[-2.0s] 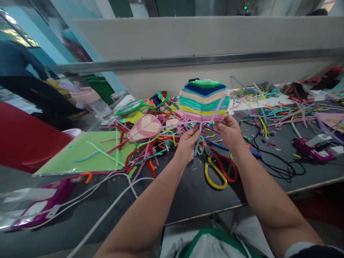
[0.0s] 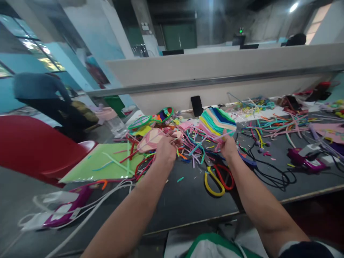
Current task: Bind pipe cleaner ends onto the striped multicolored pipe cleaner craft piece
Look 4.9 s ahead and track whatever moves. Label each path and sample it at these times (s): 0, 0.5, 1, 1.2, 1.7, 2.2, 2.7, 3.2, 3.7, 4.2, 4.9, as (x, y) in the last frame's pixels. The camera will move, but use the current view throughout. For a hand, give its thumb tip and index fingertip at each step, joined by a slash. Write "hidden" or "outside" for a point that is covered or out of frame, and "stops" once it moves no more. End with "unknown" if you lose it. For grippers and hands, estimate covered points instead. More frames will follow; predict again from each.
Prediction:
striped multicolored pipe cleaner craft piece: (217, 123) (215, 124) (210, 125) (211, 125) (201, 125) (185, 129) (183, 130) (182, 129) (180, 129) (176, 127) (164, 126)
left hand: (175, 139)/(173, 132) (158, 141)/(151, 133) (196, 164)/(203, 160) (167, 141)/(168, 137) (190, 142)/(188, 140) (183, 140)/(183, 143) (184, 140)/(184, 142) (184, 141)/(185, 142) (182, 140)/(182, 142) (179, 140)/(179, 141) (170, 139)/(170, 139)
right hand: (221, 130)/(222, 134) (217, 134)/(217, 136) (215, 134)/(213, 135) (214, 135)/(213, 137) (210, 130)/(208, 136) (199, 132)/(195, 135) (196, 144)/(199, 145) (199, 143)/(200, 144) (204, 142)/(201, 136) (215, 181)/(214, 167) (203, 179)/(204, 168)

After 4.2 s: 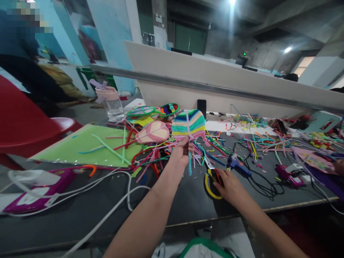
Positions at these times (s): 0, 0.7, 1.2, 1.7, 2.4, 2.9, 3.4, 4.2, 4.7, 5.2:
striped multicolored pipe cleaner craft piece: (189, 125) (178, 122) (172, 120) (180, 123) (181, 124) (183, 127) (185, 124) (196, 122) (197, 123) (197, 125)
scissors with red and yellow handles: (214, 178) (222, 173) (206, 171) (201, 160) (200, 161) (202, 163) (211, 165) (228, 160) (215, 176) (214, 175)
left hand: (188, 138)/(189, 139) (181, 135)/(182, 135) (177, 134)/(178, 134) (184, 137)/(184, 138) (185, 138)/(185, 139) (189, 140)/(189, 141) (188, 137)/(188, 138) (198, 140)/(197, 141) (195, 139)/(194, 142) (198, 140)/(196, 141)
right hand: (215, 184)/(215, 170) (214, 179)/(212, 169) (203, 164)/(198, 166) (200, 151)/(196, 156) (198, 151)/(190, 149) (199, 150)/(193, 148) (209, 152)/(202, 158) (221, 151)/(218, 151) (212, 158)/(212, 153) (207, 138)/(213, 138)

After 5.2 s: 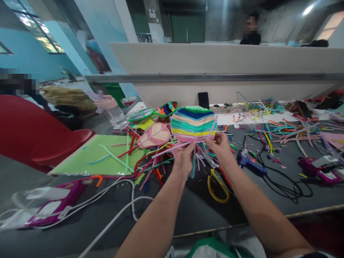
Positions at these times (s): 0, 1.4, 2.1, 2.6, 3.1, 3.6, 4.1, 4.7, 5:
striped multicolored pipe cleaner craft piece: (193, 123) (196, 127) (200, 127) (200, 127) (199, 127) (201, 127) (198, 130) stops
left hand: (197, 141)/(195, 142) (198, 142)/(198, 145) (201, 144)/(199, 147) (200, 144)/(199, 148) (199, 143)/(197, 147) (201, 143)/(199, 146) (203, 147)/(202, 147) stops
right hand: (206, 138)/(215, 136) (214, 143)/(216, 140) (213, 145)/(214, 146) (214, 144)/(216, 144) (214, 144)/(218, 144) (217, 142)/(221, 144) (214, 145)/(218, 146) (218, 142)/(219, 143) (218, 143)/(221, 145)

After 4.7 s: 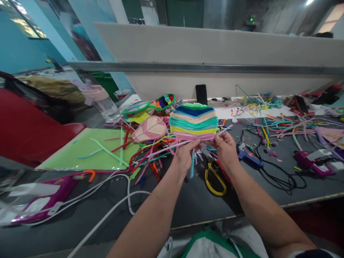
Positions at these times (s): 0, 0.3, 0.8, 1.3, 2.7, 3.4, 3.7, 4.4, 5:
striped multicolored pipe cleaner craft piece: (193, 121) (194, 121) (193, 121) (192, 121) (195, 124) (197, 123) (198, 124) (196, 123) (206, 116)
left hand: (200, 140)/(198, 139) (200, 140)/(199, 140) (201, 140)/(199, 140) (201, 140)/(199, 139) (202, 140)/(201, 141) (202, 140)/(199, 139) (199, 138)/(200, 137) (203, 141)/(202, 139) (198, 148)/(197, 139)
right hand: (215, 136)/(217, 137) (215, 137)/(218, 139) (215, 136)/(221, 131) (214, 135)/(215, 135) (213, 137)/(215, 139) (212, 137)/(214, 138) (214, 137)/(215, 138) (212, 138)/(212, 140) (222, 134)/(221, 135)

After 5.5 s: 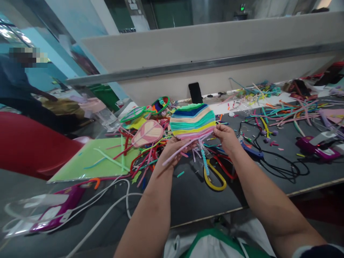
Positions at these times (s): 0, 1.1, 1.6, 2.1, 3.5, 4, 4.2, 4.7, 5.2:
striped multicolored pipe cleaner craft piece: (193, 121) (186, 118) (182, 119) (183, 119) (184, 121) (183, 121) (183, 120) (183, 120) (192, 129)
left hand: (189, 140)/(190, 136) (190, 138)/(189, 133) (186, 135)/(186, 137) (184, 136)/(182, 139) unknown
right hand: (213, 130)/(213, 132) (199, 146)/(199, 147) (199, 145)/(196, 143) (209, 132)/(205, 134) (207, 134)/(204, 136) (206, 133)/(199, 138) (206, 132)/(194, 142) (206, 133)/(192, 142) (219, 120)/(210, 124)

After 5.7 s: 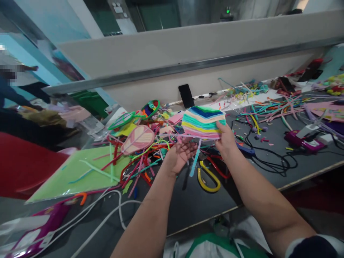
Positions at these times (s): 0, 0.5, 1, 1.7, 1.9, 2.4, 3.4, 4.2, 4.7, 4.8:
striped multicolored pipe cleaner craft piece: (204, 123) (206, 121) (206, 121) (206, 123) (206, 123) (205, 125) (199, 129) (181, 124) (187, 122) (186, 123)
left hand: (184, 140)/(190, 141) (194, 145)/(202, 146) (193, 142)/(202, 146) (191, 141)/(202, 146) (200, 148)/(203, 148) (206, 152)/(204, 153) (195, 146)/(190, 148) (184, 139)/(183, 142) (167, 136)/(170, 135) (169, 135)/(173, 136)
right hand: (215, 122)/(216, 117) (218, 121)/(220, 116) (217, 122)/(220, 116) (219, 124)/(222, 119) (219, 124)/(221, 119) (218, 125)/(220, 119) (213, 128)/(212, 122) (198, 134)/(200, 137) (204, 129)/(203, 131) (204, 129)/(202, 131)

